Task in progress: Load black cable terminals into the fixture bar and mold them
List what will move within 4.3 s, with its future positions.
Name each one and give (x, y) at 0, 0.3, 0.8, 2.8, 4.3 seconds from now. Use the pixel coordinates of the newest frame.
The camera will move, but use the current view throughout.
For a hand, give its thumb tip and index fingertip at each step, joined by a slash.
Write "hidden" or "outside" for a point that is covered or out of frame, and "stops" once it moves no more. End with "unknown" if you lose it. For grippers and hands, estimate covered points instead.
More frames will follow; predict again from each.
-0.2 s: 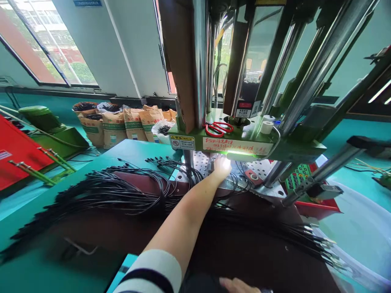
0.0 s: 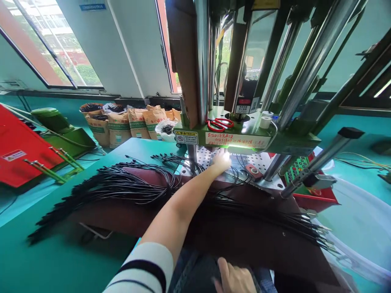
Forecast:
left hand: (229, 160)/(229, 155) (219, 198)/(222, 198) (221, 202)/(223, 197) (227, 175)/(226, 171) (231, 161)/(226, 155)
right hand: (223, 270)/(218, 264) (236, 270)/(228, 270) (243, 169)/(239, 169) (229, 156)/(230, 153) (236, 158)/(235, 158)

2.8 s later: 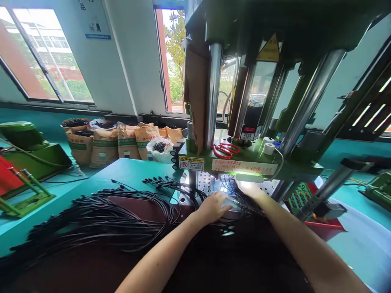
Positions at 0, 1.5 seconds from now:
left hand: (233, 205)/(230, 198) (233, 186)/(227, 178)

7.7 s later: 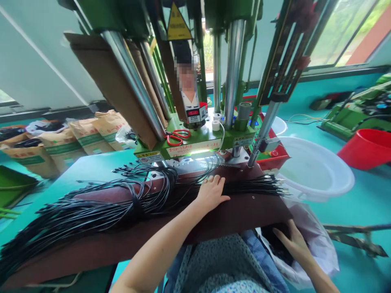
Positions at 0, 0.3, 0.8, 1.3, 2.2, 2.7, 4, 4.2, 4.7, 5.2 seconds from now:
metal fixture bar: hidden hidden hidden hidden hidden hidden (224, 164) (231, 177) (240, 186) (238, 189)
small bunch of black cables: hidden hidden (233, 195) (254, 210) (256, 217) (240, 242) (219, 250) (220, 254) (227, 247) (228, 251)
left hand: (228, 196)/(224, 180) (226, 184)/(223, 186) (225, 202)/(225, 202) (234, 202)/(234, 199) (234, 222)/(237, 225) (247, 236)/(251, 244) (224, 199)/(224, 206) (227, 200)/(226, 205) (251, 206)/(245, 210) unknown
right hand: (275, 226)/(277, 212) (283, 241)/(282, 221) (284, 217)/(268, 194) (282, 200)/(268, 194) (286, 193)/(274, 184) (241, 217)/(225, 207) (231, 172)/(227, 169) (243, 190)/(236, 185) (251, 196)/(243, 188) (246, 201)/(241, 191)

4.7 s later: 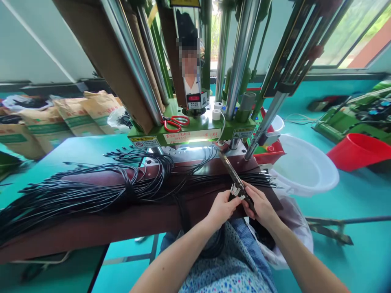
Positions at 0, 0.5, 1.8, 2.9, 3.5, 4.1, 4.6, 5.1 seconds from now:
metal fixture bar: (235, 177) (234, 180) (233, 183) (230, 183) (235, 179) (234, 181) (233, 183) (228, 183)
right hand: (245, 187)/(238, 179) (241, 191)/(236, 182) (243, 193)/(236, 184) (239, 195)/(233, 186) (246, 194)/(240, 183) (245, 195)/(238, 185) (244, 196)/(236, 187) (240, 196)/(233, 187)

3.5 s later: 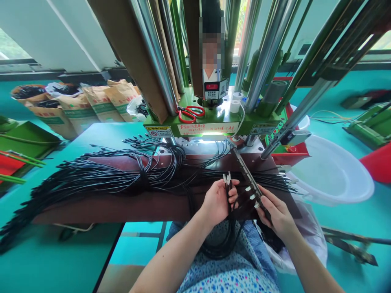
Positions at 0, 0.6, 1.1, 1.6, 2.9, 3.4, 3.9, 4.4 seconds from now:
metal fixture bar: (249, 179) (248, 181) (246, 183) (241, 182) (238, 185) (237, 184) (236, 185) (233, 187)
small bunch of black cables: (229, 234) (227, 234) (227, 235) (224, 236) (220, 238) (220, 237) (219, 236) (217, 239)
left hand: (224, 178)/(237, 182) (238, 186)/(231, 189) (238, 186)/(233, 190) (233, 181)/(230, 186) (229, 179)/(224, 192) (222, 176)/(218, 180) stops
right hand: (261, 197)/(254, 184) (260, 197)/(252, 185) (259, 199)/(249, 187) (254, 198)/(246, 187) (253, 202)/(245, 189) (254, 199)/(246, 190) (252, 200)/(245, 190) (247, 204)/(240, 190)

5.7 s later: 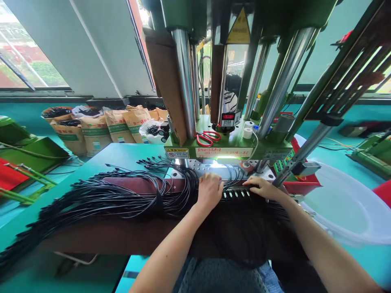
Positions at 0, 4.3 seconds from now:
small bunch of black cables: (239, 230) (236, 219)
small bunch of black cables: (233, 177) (150, 168)
left hand: (222, 184)/(221, 182) (149, 152)/(150, 161)
right hand: (251, 189)/(242, 186) (250, 172)/(250, 170)

